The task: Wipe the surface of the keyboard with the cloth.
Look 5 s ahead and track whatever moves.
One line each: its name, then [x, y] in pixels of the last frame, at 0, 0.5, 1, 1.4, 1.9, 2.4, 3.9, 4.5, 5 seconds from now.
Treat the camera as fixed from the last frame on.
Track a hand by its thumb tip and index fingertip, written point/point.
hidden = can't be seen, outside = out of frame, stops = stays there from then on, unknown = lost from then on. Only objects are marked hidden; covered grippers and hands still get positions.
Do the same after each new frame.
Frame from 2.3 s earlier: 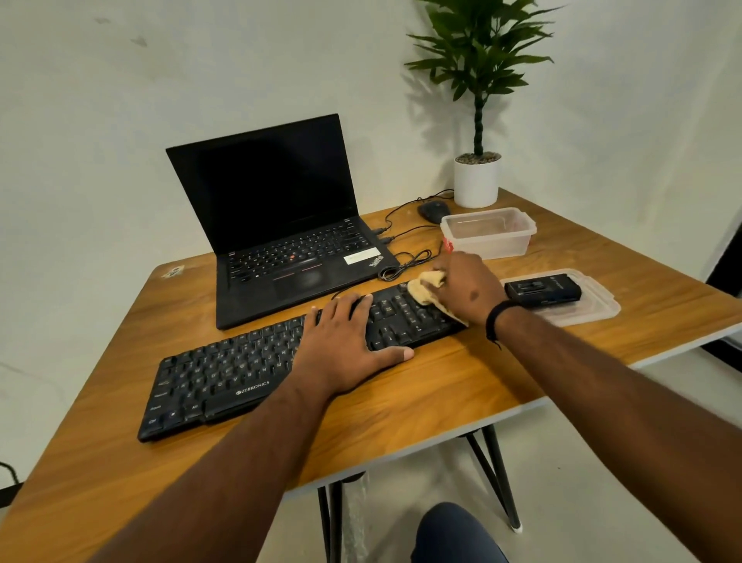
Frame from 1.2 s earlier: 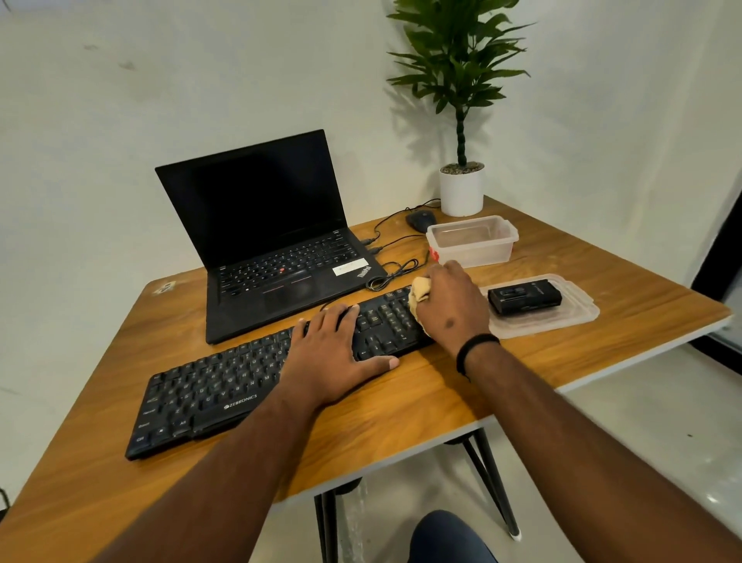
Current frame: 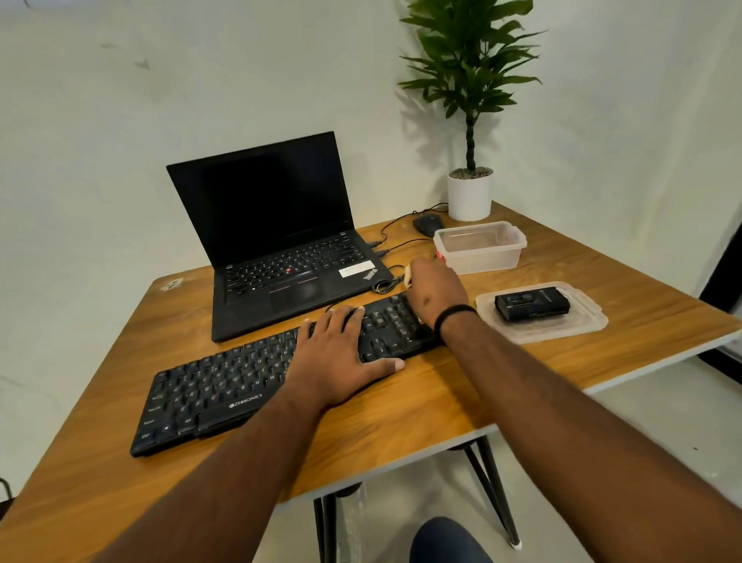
yellow cloth: [408, 276] [430, 310] [418, 307] [402, 323] [402, 282] [397, 315] [421, 333] [420, 339] [419, 367]
left hand: [400, 358]/[361, 304] [399, 359]/[361, 304] [399, 359]/[362, 305] [401, 359]/[361, 304] [399, 359]/[362, 304] [399, 359]/[360, 304] [400, 361]/[361, 304] [400, 362]/[360, 305] [359, 301]/[357, 294]
right hand: [414, 284]/[412, 280] [438, 316]/[416, 302] [422, 324]/[413, 303] [403, 333]/[406, 313] [412, 287]/[408, 282] [420, 329]/[390, 317] [426, 354]/[412, 333] [430, 369]/[408, 329] [426, 332]/[421, 331]

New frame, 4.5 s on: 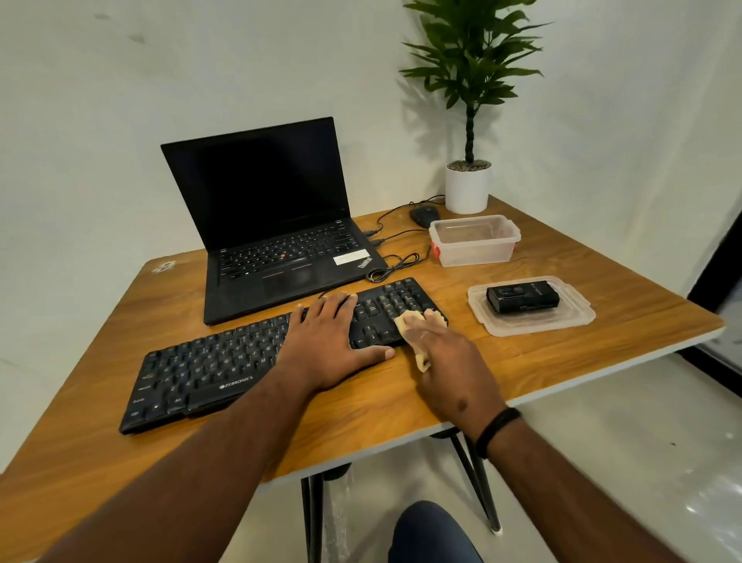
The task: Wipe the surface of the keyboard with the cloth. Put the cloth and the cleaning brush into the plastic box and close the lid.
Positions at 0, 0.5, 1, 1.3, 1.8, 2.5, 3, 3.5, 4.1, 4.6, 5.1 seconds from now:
yellow cloth: [412, 327] [408, 351] [331, 390] [319, 357] [324, 364] [452, 310] [519, 279] [512, 281] [513, 278] [529, 282] [529, 282]
left hand: [391, 349]/[354, 292] [352, 286]/[351, 281] [286, 368]/[298, 373] [284, 353]/[278, 351] [289, 368]/[280, 351] [424, 331]/[426, 320] [499, 288]/[502, 270] [508, 286]/[494, 286] [511, 277]/[478, 265] [427, 276]/[410, 270] [267, 401]/[256, 369]
right hand: [420, 357]/[400, 317] [417, 319]/[412, 319] [344, 361]/[338, 356] [336, 377]/[336, 362] [344, 379]/[339, 342] [470, 305]/[470, 290] [564, 270]/[551, 259] [537, 281]/[542, 268] [531, 285]/[542, 267] [431, 293]/[430, 277] [311, 369]/[306, 344]

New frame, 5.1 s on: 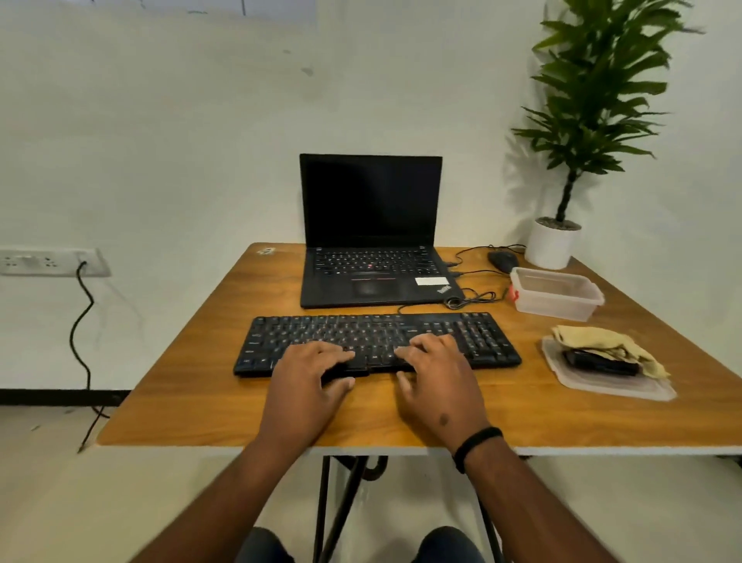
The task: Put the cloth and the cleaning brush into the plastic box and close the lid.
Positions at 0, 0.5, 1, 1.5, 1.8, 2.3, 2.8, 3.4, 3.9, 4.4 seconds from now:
yellow cloth: [606, 346] [606, 346] [606, 346] [590, 338] [585, 338] [583, 297] [570, 252] [548, 294] stops
black external keyboard: [377, 342] [376, 335] [374, 328] [421, 338] stops
left hand: [354, 382]/[351, 353] [341, 368]/[354, 354] [342, 360]/[350, 343] [503, 348]/[501, 338] [600, 351]/[589, 331] [582, 262]/[582, 261] [563, 226]/[549, 221] [542, 290]/[540, 282] [533, 285]/[543, 292] [531, 285]/[539, 291]
right hand: [397, 366]/[396, 344] [405, 347]/[403, 344] [409, 339]/[407, 324] [616, 345]/[615, 327] [612, 344]/[610, 329] [619, 281]/[612, 281] [611, 254]/[609, 254] [577, 279]/[583, 274] [567, 285]/[576, 283] [566, 284]/[585, 295]

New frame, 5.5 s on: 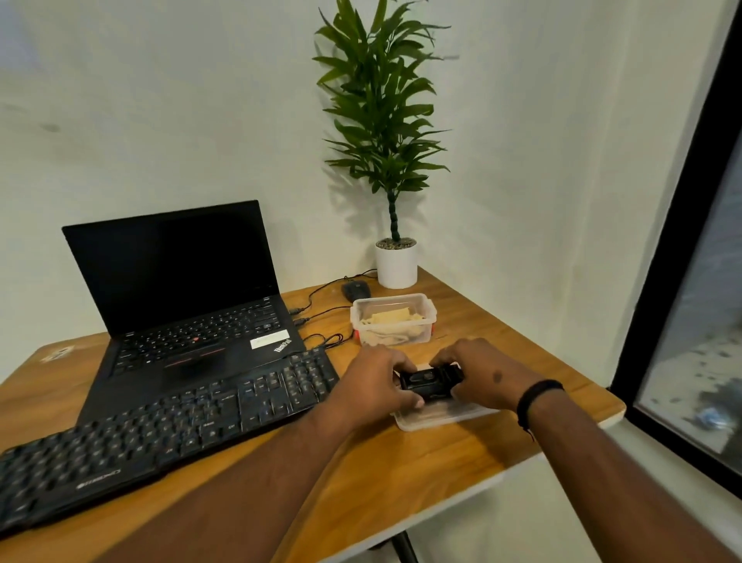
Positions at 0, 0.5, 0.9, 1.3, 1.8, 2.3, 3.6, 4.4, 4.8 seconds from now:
black rectangular cleaning brush: [430, 382] [390, 299] [386, 317] stops
clear plastic lid: [443, 409] [443, 409] [443, 409] [443, 409] [425, 393] [417, 348] [391, 305] stops
left hand: [424, 403]/[421, 375] [381, 313]/[381, 293] [375, 321]/[375, 312] [386, 308]/[382, 303] [393, 409]/[384, 417] [350, 352]/[361, 357] [358, 306]/[353, 305] [361, 312]/[352, 309] [360, 313]/[350, 318]
right hand: [451, 384]/[428, 365] [408, 309]/[396, 297] [405, 318]/[395, 310] [397, 309]/[391, 296] [428, 380]/[437, 358] [468, 321]/[489, 306] [427, 289]/[432, 298] [431, 301]/[434, 309] [429, 299]/[433, 301]

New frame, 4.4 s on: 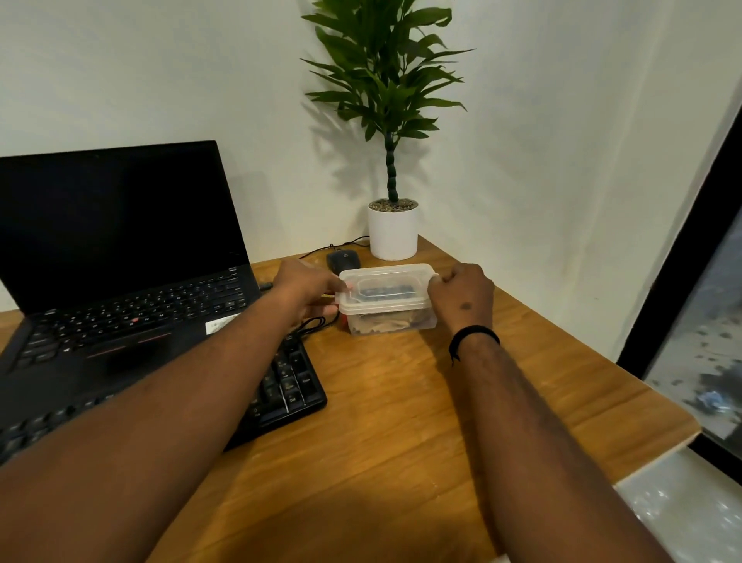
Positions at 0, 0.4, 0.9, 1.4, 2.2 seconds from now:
right hand: [438, 278]/[442, 287] [435, 274]/[440, 277] [431, 273]/[446, 279] [429, 280]/[438, 273] [420, 268]/[442, 260]

